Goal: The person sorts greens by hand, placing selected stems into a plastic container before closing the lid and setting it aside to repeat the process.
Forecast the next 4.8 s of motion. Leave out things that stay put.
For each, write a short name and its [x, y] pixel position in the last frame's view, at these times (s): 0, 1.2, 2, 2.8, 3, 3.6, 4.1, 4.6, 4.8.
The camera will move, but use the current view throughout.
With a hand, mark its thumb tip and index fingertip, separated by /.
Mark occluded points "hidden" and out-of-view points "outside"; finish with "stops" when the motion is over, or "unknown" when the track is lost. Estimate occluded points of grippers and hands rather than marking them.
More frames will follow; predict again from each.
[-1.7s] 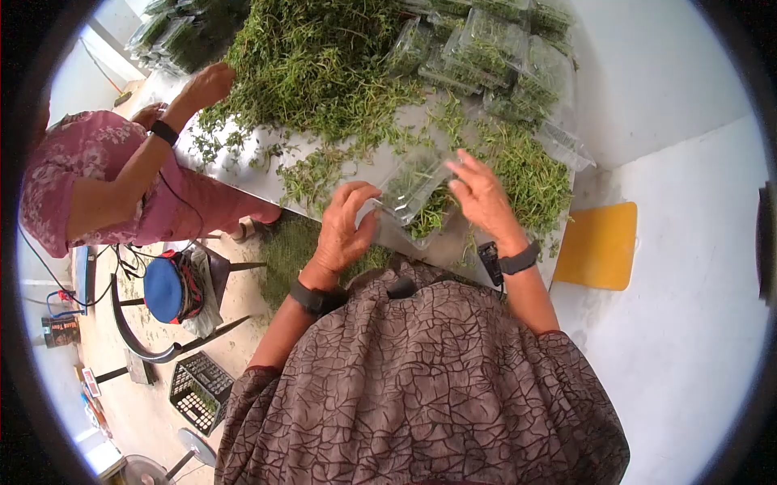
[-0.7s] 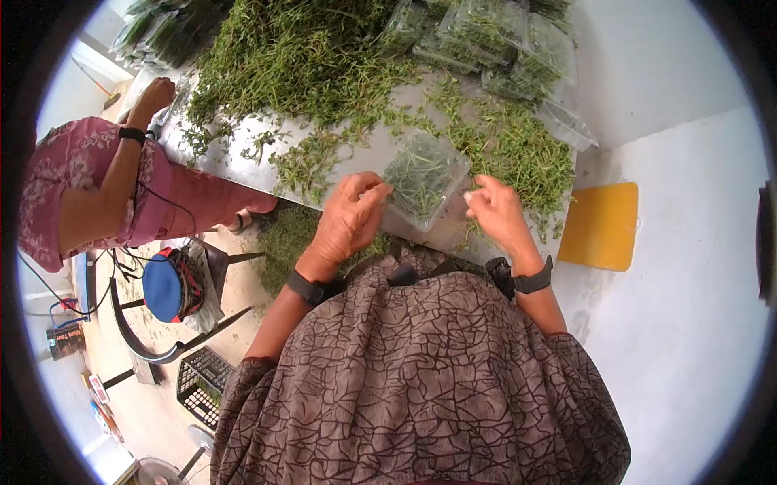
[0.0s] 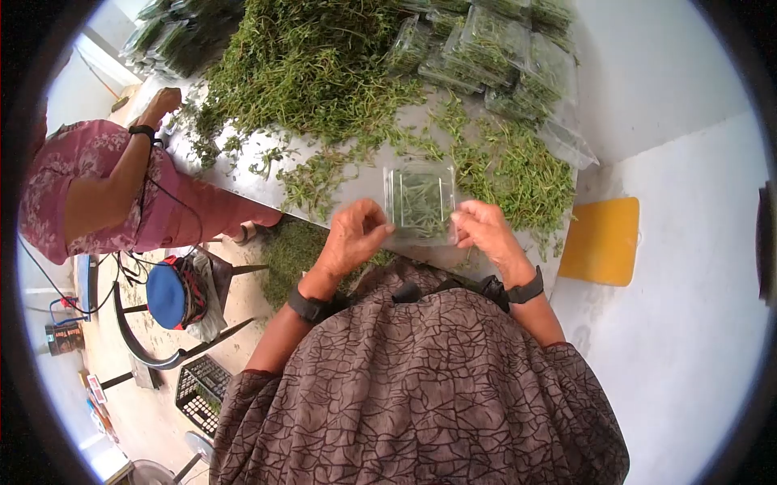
clear clamshell container filled with greens: [420, 204] [418, 214] [421, 224] [409, 237] stops
left hand: [385, 228]/[378, 221] [379, 203]/[372, 191] [382, 220]/[378, 226] [376, 229]/[373, 220] [377, 237]/[376, 228] [369, 250]/[372, 235] [365, 254]/[369, 245] stops
right hand: [453, 214]/[449, 217] [460, 210]/[453, 212] [466, 206]/[459, 198] [453, 227]/[449, 219] [456, 237]/[455, 227] [460, 246]/[460, 235] stops

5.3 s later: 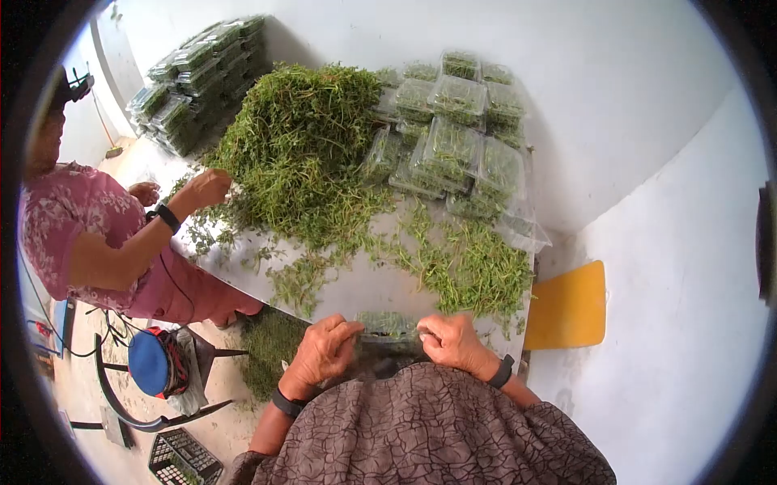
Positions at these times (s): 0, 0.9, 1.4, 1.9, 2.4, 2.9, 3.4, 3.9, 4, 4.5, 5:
clear clamshell container filled with greens: [388, 331] [387, 328] [387, 332] [389, 329] [388, 328] [385, 328] [383, 327] [380, 326] [381, 324] [453, 198] [460, 137]
left hand: [347, 342]/[360, 329] [348, 331]/[355, 322] [355, 335]/[358, 325] [355, 333]/[360, 322] [355, 327]/[358, 317] [352, 293]/[358, 296] [349, 292]/[349, 296] [338, 291]/[344, 296] [340, 291]/[344, 295] [353, 295]/[354, 303] [358, 300]/[356, 303]
right hand: [424, 336]/[423, 328] [425, 325]/[421, 322] [429, 329]/[421, 324] [428, 323]/[422, 317] [427, 316]/[421, 312] [417, 297]/[414, 306] [413, 294]/[413, 307] [415, 299]/[412, 308] [417, 298]/[414, 307] [509, 218]/[500, 222] [485, 176]/[473, 176]

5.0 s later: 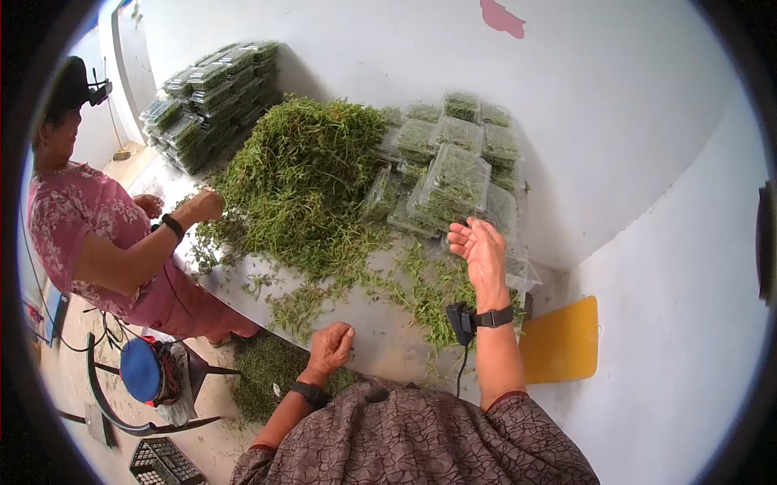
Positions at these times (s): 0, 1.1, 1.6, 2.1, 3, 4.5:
open clear clamshell container: [521, 273] [510, 266] [536, 264] [529, 256] [357, 307] [354, 298]
left hand: [352, 331]/[350, 333] [352, 332]/[350, 332] [352, 333]/[350, 332] [355, 335]/[353, 334] [337, 326]/[333, 315] [336, 327]/[338, 315]
right hand: [477, 219]/[467, 218] [513, 277]/[514, 257] [534, 277]/[535, 277] [517, 297]/[520, 280] [412, 334]/[403, 324] [485, 297]/[496, 285]

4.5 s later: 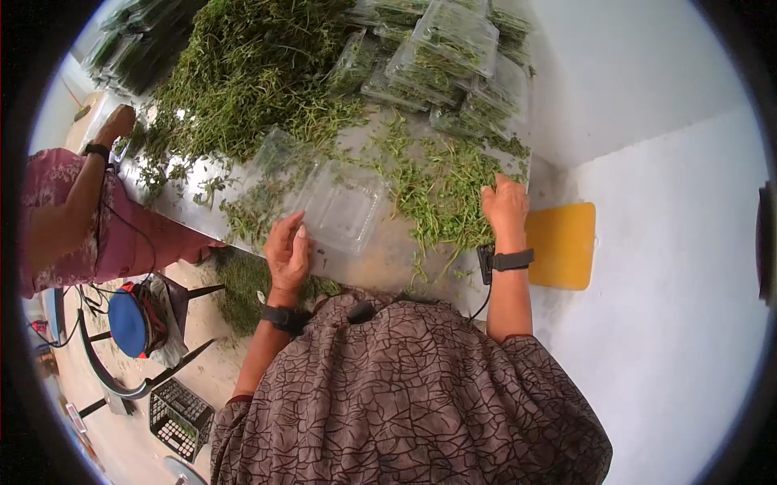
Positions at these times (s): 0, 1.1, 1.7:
small bunch of green stems: [497, 173] [381, 197] [336, 207]
right hand: [484, 187]/[497, 174] [398, 189]/[393, 181] [387, 246]/[386, 233]

